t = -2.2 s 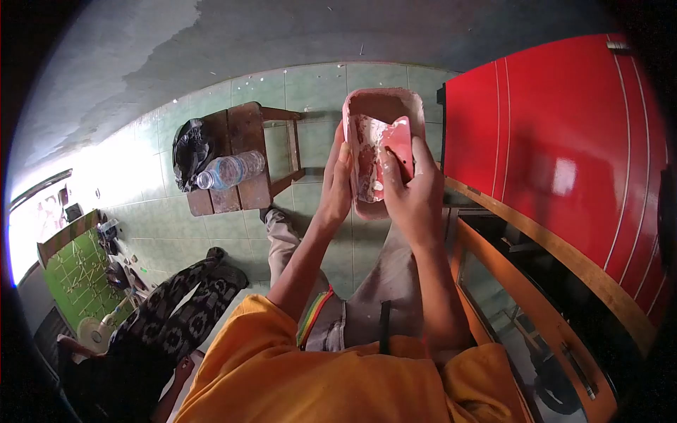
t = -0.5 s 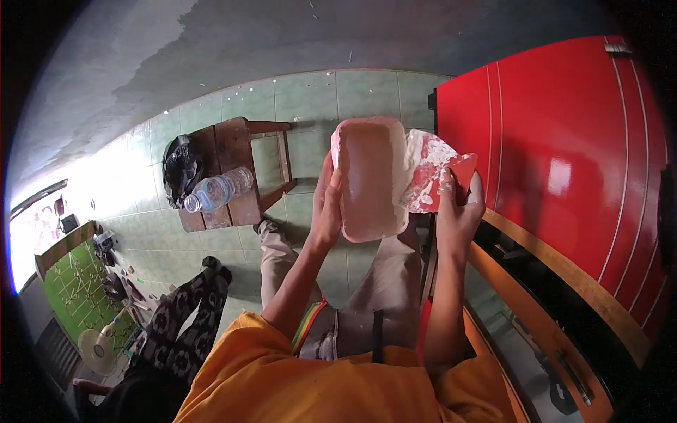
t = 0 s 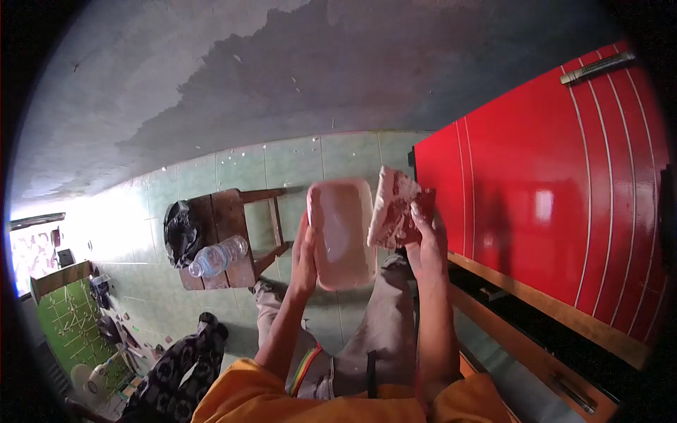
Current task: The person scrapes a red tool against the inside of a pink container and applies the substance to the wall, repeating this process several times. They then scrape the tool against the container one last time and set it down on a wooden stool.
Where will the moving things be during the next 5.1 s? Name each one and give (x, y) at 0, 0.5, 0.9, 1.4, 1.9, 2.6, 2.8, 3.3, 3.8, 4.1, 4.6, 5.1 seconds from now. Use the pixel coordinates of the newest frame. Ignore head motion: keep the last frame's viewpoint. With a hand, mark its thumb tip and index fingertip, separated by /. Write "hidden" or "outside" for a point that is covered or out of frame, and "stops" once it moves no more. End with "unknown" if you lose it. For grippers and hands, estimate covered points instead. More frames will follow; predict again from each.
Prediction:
pink plastic container: (341, 234) (333, 223) (323, 234) (315, 241) (307, 254) (317, 266) (318, 264) (319, 272) (311, 280) (310, 283) (311, 281) (315, 276)
red plastic scraper: (399, 209) (404, 190) (404, 187) (360, 21) (349, 10) (376, 38) (366, 71) (349, 56) (324, 55) (336, 7) (372, 16) (374, 38)
left hand: (310, 227)/(311, 207) (296, 219)/(302, 198) (282, 230)/(293, 207) (282, 242)/(291, 226) (275, 254)/(289, 241) (287, 264)/(298, 252) (289, 255)/(302, 248) (288, 266)/(302, 254) (280, 277)/(293, 261) (279, 277)/(290, 261) (282, 277)/(293, 259) (287, 273)/(296, 256)
right hand: (416, 207)/(419, 193) (421, 189)/(423, 177) (420, 186)/(421, 174) (367, 40)/(361, 19) (352, 34)/(345, 10) (379, 55)/(373, 31) (377, 81)/(370, 61) (358, 69)/(348, 47) (335, 71)/(320, 49) (341, 31)/(334, 2) (369, 36)/(369, 10) (380, 55)/(376, 31)

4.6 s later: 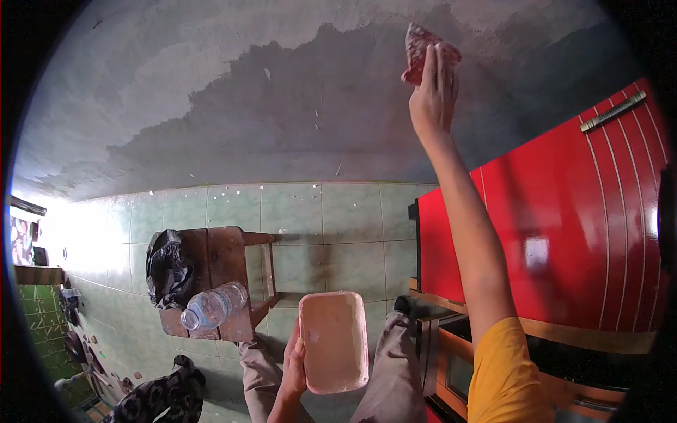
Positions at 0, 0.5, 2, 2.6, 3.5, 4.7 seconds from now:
pink plastic container: (333, 342) (337, 335) (375, 341) hidden hidden (430, 383)
red plastic scraper: (427, 54) (422, 78) (471, 285) (591, 390) hidden (448, 414)
left hand: (301, 337)/(307, 315) (306, 332)/(311, 312) (301, 349)/(309, 280) unknown
right hand: (420, 75)/(427, 47) (423, 97)/(427, 71) (503, 277)/(486, 259) outside/(594, 377) unknown

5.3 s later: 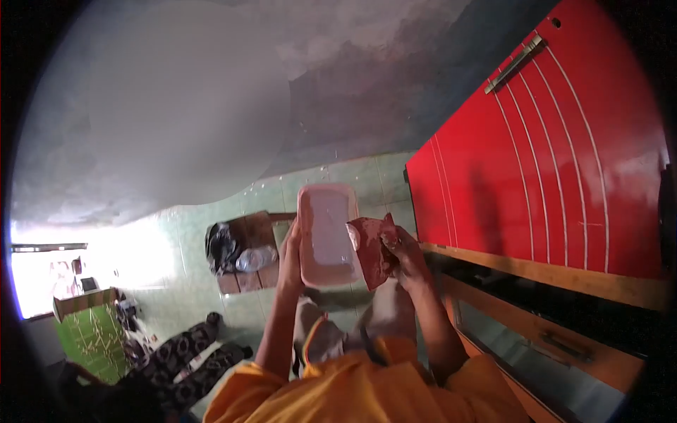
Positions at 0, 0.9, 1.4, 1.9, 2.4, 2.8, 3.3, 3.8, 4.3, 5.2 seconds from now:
pink plastic container: (328, 235) (350, 243) (349, 253) (345, 257) (342, 267) (337, 274) (335, 279) (338, 275) (357, 270) (345, 273)
red plastic scraper: (373, 249) (402, 83) (397, 80) (389, 77) (379, 60) (366, 46) (361, 36) (386, 70) (398, 94) (374, 68)
left hand: (296, 226)/(306, 213) (324, 244)/(329, 233) (323, 247)/(331, 242) (318, 251)/(327, 244) (313, 262)/(322, 255) (308, 271)/(317, 262) (307, 275)/(314, 265) (310, 270)/(316, 262) (330, 266)/(335, 258) (319, 268)/(323, 258)
right hand: (388, 234)/(383, 226) (401, 95)/(401, 79) (398, 91)/(397, 78) (392, 87)/(388, 71) (381, 76)/(378, 58) (370, 61)/(365, 42) (365, 52)/(359, 31) (394, 83)/(391, 64) (402, 103)/(399, 88) (378, 78)/(370, 61)

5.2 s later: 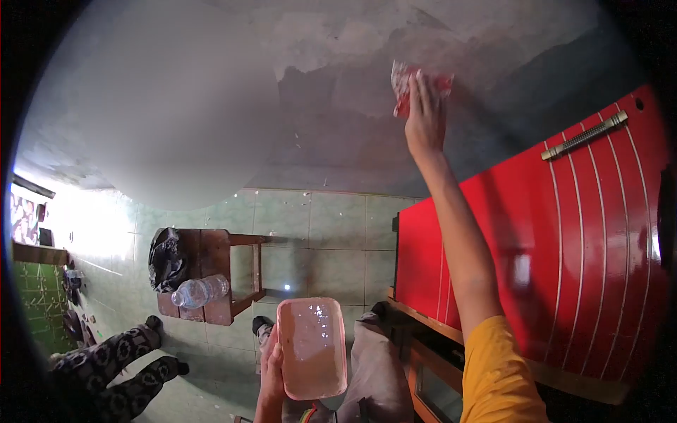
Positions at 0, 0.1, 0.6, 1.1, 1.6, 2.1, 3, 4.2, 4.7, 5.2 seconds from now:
pink plastic container: (312, 348) (306, 346) (245, 371) outside outside outside (353, 261) (336, 305) (336, 314) (333, 320)
red plastic scraper: (416, 87) (392, 121) (315, 344) (501, 406) (536, 391) (569, 372) (392, 332) (439, 107) (430, 106) (456, 76)
left hand: (278, 338)/(285, 320) (271, 339)/(279, 321) (196, 358)/(222, 322) outside/(237, 383) outside outside/(292, 348) (373, 202)/(358, 213) (311, 288)/(311, 276) (307, 298)/(313, 288) (304, 301)/(310, 293)
right hand: (416, 102)/(415, 76) (398, 129)/(398, 109) (346, 334)/(341, 312) outside/(491, 411) (439, 384)/(451, 358) (601, 357)/(616, 307) (397, 317)/(387, 286) (432, 123)/(441, 101) (431, 122)/(431, 102) (454, 96)/(459, 72)

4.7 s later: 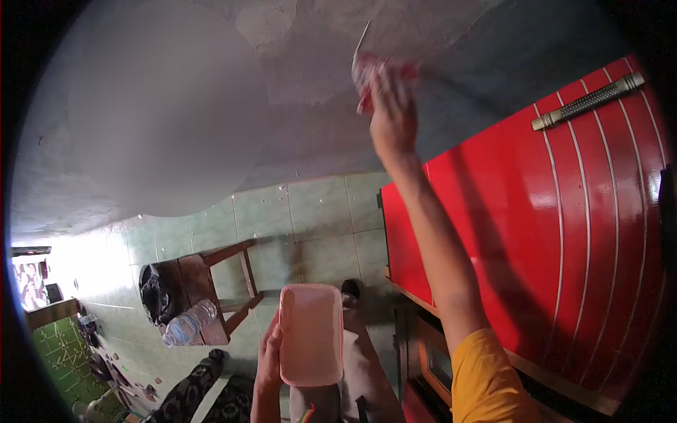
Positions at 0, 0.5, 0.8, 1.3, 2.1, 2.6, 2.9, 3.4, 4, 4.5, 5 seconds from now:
pink plastic container: (311, 334) (311, 339) (308, 338) (317, 341) (313, 344) (311, 351) (314, 349) (328, 334) (315, 335) (310, 344) (298, 338)
red plastic scraper: (379, 78) (400, 36) (368, 111) (410, 103) (424, 88) (469, 95) (434, 75) (414, 96) (394, 80) (381, 81) (355, 128)
left hand: (275, 327)/(286, 308) (276, 328)/(285, 312) (268, 330)/(284, 312) (280, 333)/(298, 318) (276, 335)/(292, 314) (272, 343)/(286, 317) (275, 341)/(287, 316) (293, 324)/(305, 310) (282, 329)/(293, 315) (273, 340)/(289, 323) (268, 334)/(282, 316)
right hand: (384, 98)/(378, 73) (402, 63)/(402, 30) (377, 126)/(368, 104) (406, 117)/(412, 94) (427, 111)/(434, 85) (478, 101)/(462, 98) (433, 98)/(439, 68) (416, 115)/(415, 88) (392, 104)/(395, 73) (382, 103)/(385, 72) (357, 145)/(355, 121)

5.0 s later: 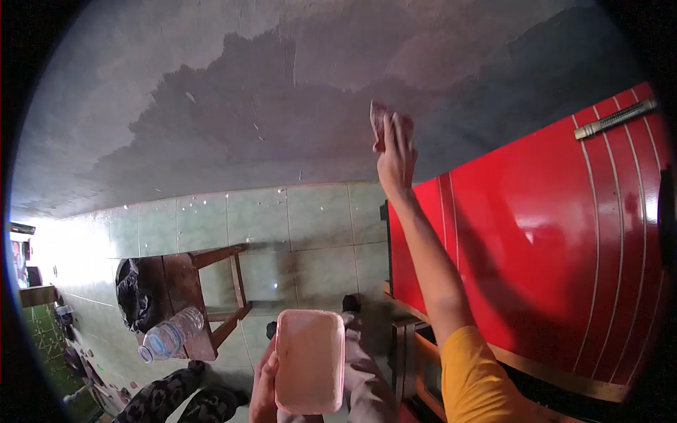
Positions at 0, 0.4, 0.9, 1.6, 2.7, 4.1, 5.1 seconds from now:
red plastic scraper: (384, 125) (366, 144) (356, 128) (378, 148) (406, 112) (392, 153) hidden
left hand: (274, 357)/(287, 334) (280, 358)/(288, 341) (276, 355)/(284, 342) (288, 349)/(292, 336) (288, 360)/(293, 341) (279, 358)/(285, 328) unknown
right hand: (383, 144)/(386, 117) (369, 158)/(363, 133) (363, 147)/(351, 122) (379, 165)/(375, 141) (406, 133)/(409, 104) (393, 163)/(396, 151) unknown

